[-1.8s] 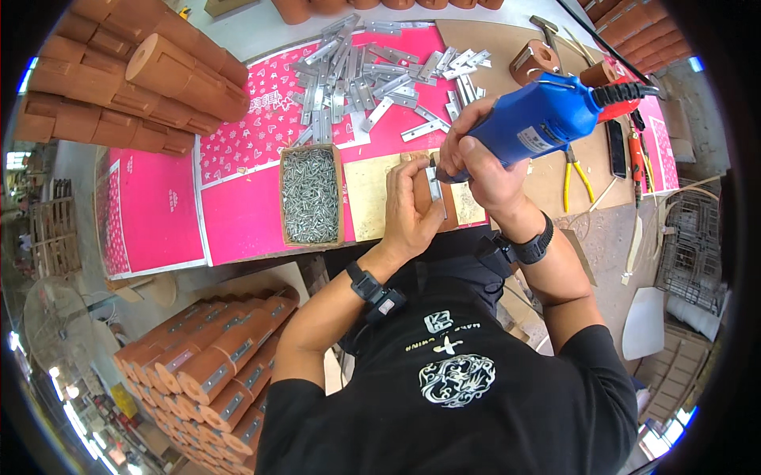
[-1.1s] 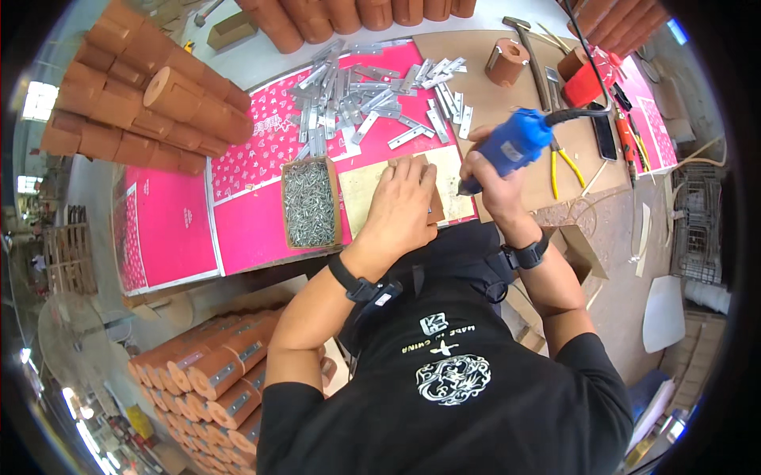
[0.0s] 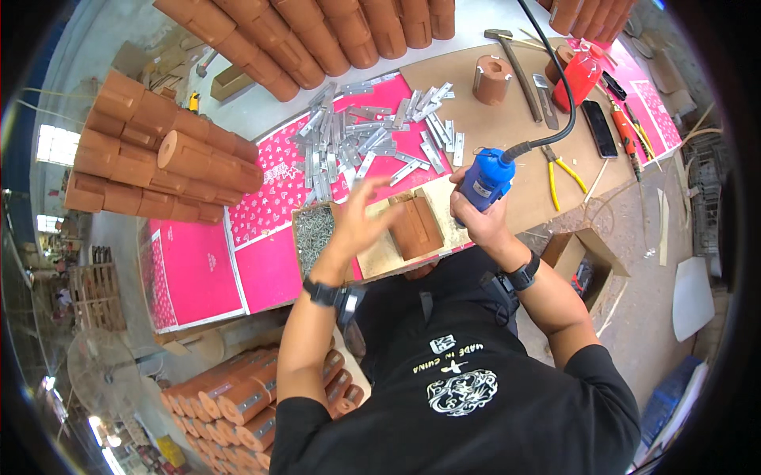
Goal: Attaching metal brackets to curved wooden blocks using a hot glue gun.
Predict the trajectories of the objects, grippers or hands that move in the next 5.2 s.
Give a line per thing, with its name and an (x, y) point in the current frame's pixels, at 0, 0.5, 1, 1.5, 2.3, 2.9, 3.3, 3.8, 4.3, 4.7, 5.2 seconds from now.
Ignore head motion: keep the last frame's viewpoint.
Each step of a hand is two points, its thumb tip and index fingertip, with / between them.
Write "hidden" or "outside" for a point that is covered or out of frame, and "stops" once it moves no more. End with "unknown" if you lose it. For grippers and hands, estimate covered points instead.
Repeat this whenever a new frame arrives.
blue electric screwdriver: (485, 183) (477, 179) (483, 170) (482, 172) (484, 173) (482, 173) (473, 171) (441, 143) (394, 165) stops
flat metal bracket: (404, 172) (396, 167) (405, 197) (408, 202) (414, 216) (419, 220) (420, 218) (411, 219) (407, 206) (409, 205) (409, 199)
left hand: (403, 216)/(391, 184) (397, 173)/(394, 155) (410, 194)/(400, 172) (415, 199)/(406, 179) (417, 206)/(411, 191) (418, 213)/(410, 195) (420, 217)/(407, 194) (409, 211)/(404, 194) (407, 196)/(403, 180) (408, 197)/(404, 181) (408, 185)/(406, 175)
right hand: (452, 195)/(454, 179) (443, 194)/(445, 176) (453, 184)/(456, 168) (453, 185)/(455, 168) (456, 183)/(459, 167) (457, 183)/(459, 167) (460, 177)/(464, 157) (436, 168)/(454, 133) (496, 171)/(496, 164) (487, 174)/(490, 173) (449, 219)/(450, 214)

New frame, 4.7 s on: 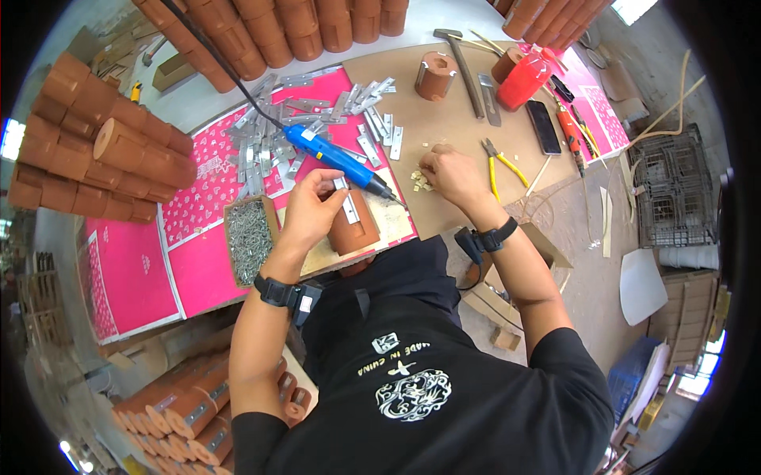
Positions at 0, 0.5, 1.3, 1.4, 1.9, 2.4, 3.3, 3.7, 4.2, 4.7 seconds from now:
blue electric screwdriver: (333, 157) (333, 157) (333, 157) (333, 157) (327, 153) (358, 119) (409, 153) (431, 158) (453, 141) (437, 154)
flat metal bracket: (346, 199) (346, 194) (352, 211) stops
small screw: hidden hidden hidden hidden hidden hidden hidden hidden (330, 235) (358, 239)
left hand: (345, 191)/(342, 176) (346, 180)/(344, 169) (350, 190)/(349, 184) (349, 191)/(346, 184) (347, 201)/(341, 193) (345, 193)/(341, 189) (275, 239)/(273, 238) (275, 234)/(270, 233) (328, 240)/(328, 229) (356, 243)/(355, 237)
right hand: (427, 169)/(430, 168) (388, 213)/(388, 209) (400, 215)/(392, 210) (401, 213)/(394, 208) (337, 171)/(340, 142) (349, 150)/(349, 126) (390, 164)/(395, 142) (409, 164)/(413, 144) (432, 148)/(427, 120) (413, 178)/(400, 139)

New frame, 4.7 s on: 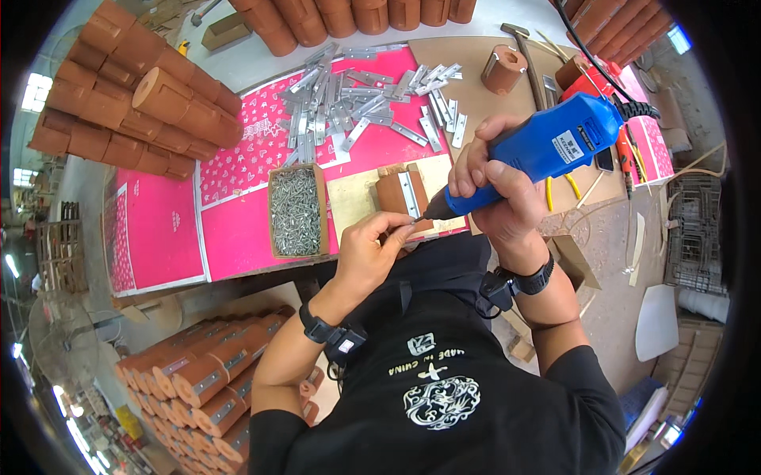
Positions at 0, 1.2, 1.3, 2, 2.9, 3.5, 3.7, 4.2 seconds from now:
blue electric screwdriver: (535, 148) (512, 142) (512, 147) (508, 145) (521, 147) (510, 151) (509, 153) (530, 149)
small screw: (411, 223) (417, 204) (415, 203) (412, 206) (413, 205) (415, 205) (414, 205) (426, 197)
left hand: (408, 228)/(408, 221) (416, 211)/(415, 202) (417, 210)/(415, 199) (409, 212)/(410, 200) (411, 212)/(408, 205) (399, 180)/(393, 174) (399, 180)/(393, 172) (382, 191)/(376, 180)
right hand: (493, 169)/(482, 126) (462, 158)/(460, 123) (461, 162)/(457, 127) (454, 165)/(451, 128) (466, 165)/(461, 128) (456, 169)/(453, 134) (451, 172)/(449, 139) (485, 161)/(481, 128)

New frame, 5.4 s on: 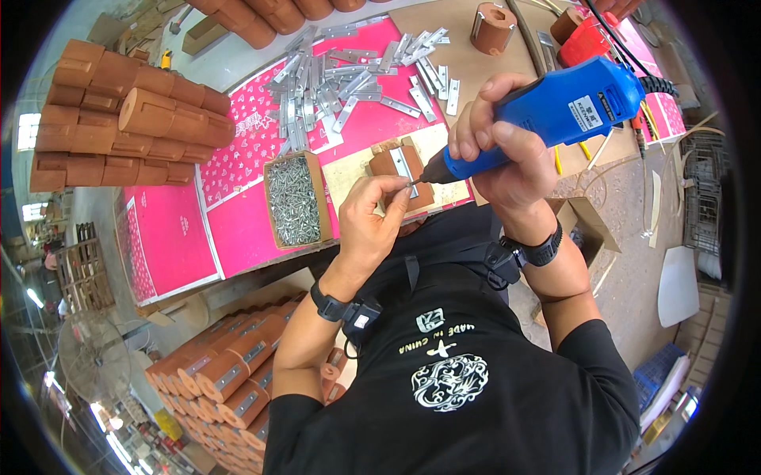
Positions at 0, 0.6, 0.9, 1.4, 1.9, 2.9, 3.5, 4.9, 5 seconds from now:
blue electric screwdriver: (547, 115) (542, 119) (516, 107) (513, 112) (504, 114) (484, 130) (485, 116) (539, 84) (534, 86)
left hand: (404, 193)/(402, 186) (411, 192)/(410, 185) (413, 188)/(411, 180) (409, 195)/(403, 175) (415, 191)/(410, 182) (439, 208)/(389, 149) (307, 194)/(297, 182) (402, 189)/(405, 179) (403, 188)/(406, 181)
right hand: (504, 128)/(486, 88) (489, 137)/(475, 95) (460, 130)/(450, 92) (453, 137)/(446, 100) (438, 151)/(428, 110) (419, 168)/(421, 142) (447, 133)/(446, 109) (503, 88)/(480, 53) (484, 102)/(467, 69)

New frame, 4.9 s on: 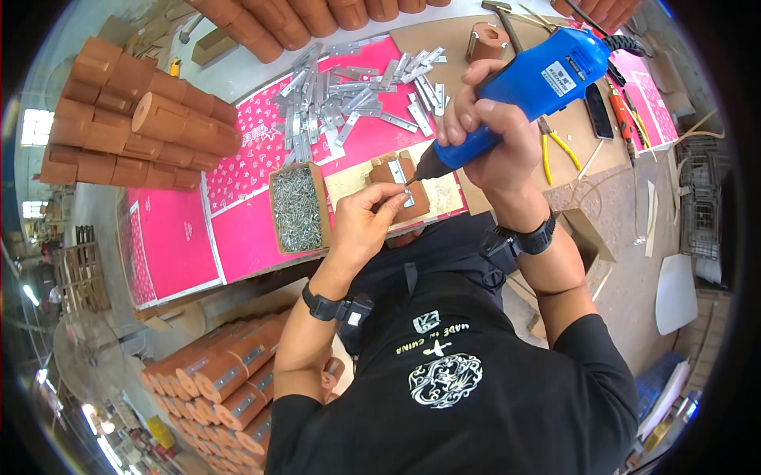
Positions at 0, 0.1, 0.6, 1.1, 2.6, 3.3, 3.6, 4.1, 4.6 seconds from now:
blue electric screwdriver: (523, 97) (519, 99) (510, 103) (470, 92) (453, 101) (456, 101) (499, 116) (471, 134) (498, 126)
brown cylindrical wooden block: (400, 190) (400, 190) (400, 190) (403, 195) (407, 192) (408, 188) (408, 189) (403, 187) (417, 197)
flat metal bracket: (401, 183) (401, 183) (401, 183) (404, 187) (405, 185) (405, 182) (414, 191) (406, 181) (432, 199)
small screw: (405, 188) (406, 189) (408, 190) (401, 167) hidden hidden hidden hidden hidden
left hand: (400, 198)/(403, 190) (402, 198)/(404, 191) (406, 198)/(405, 192) (401, 176)/(398, 166) (414, 193)/(391, 159) (421, 188)/(392, 157) (430, 210)/(412, 156) (403, 222)/(385, 153) (434, 220)/(418, 181)
right hand: (490, 103)/(471, 72) (473, 116)/(459, 86) (467, 125)/(451, 91) (424, 113)/(420, 86) (403, 139)/(401, 115) (404, 143)/(401, 117) (450, 138)/(451, 109) (440, 153)/(440, 136) (460, 147)/(462, 124)

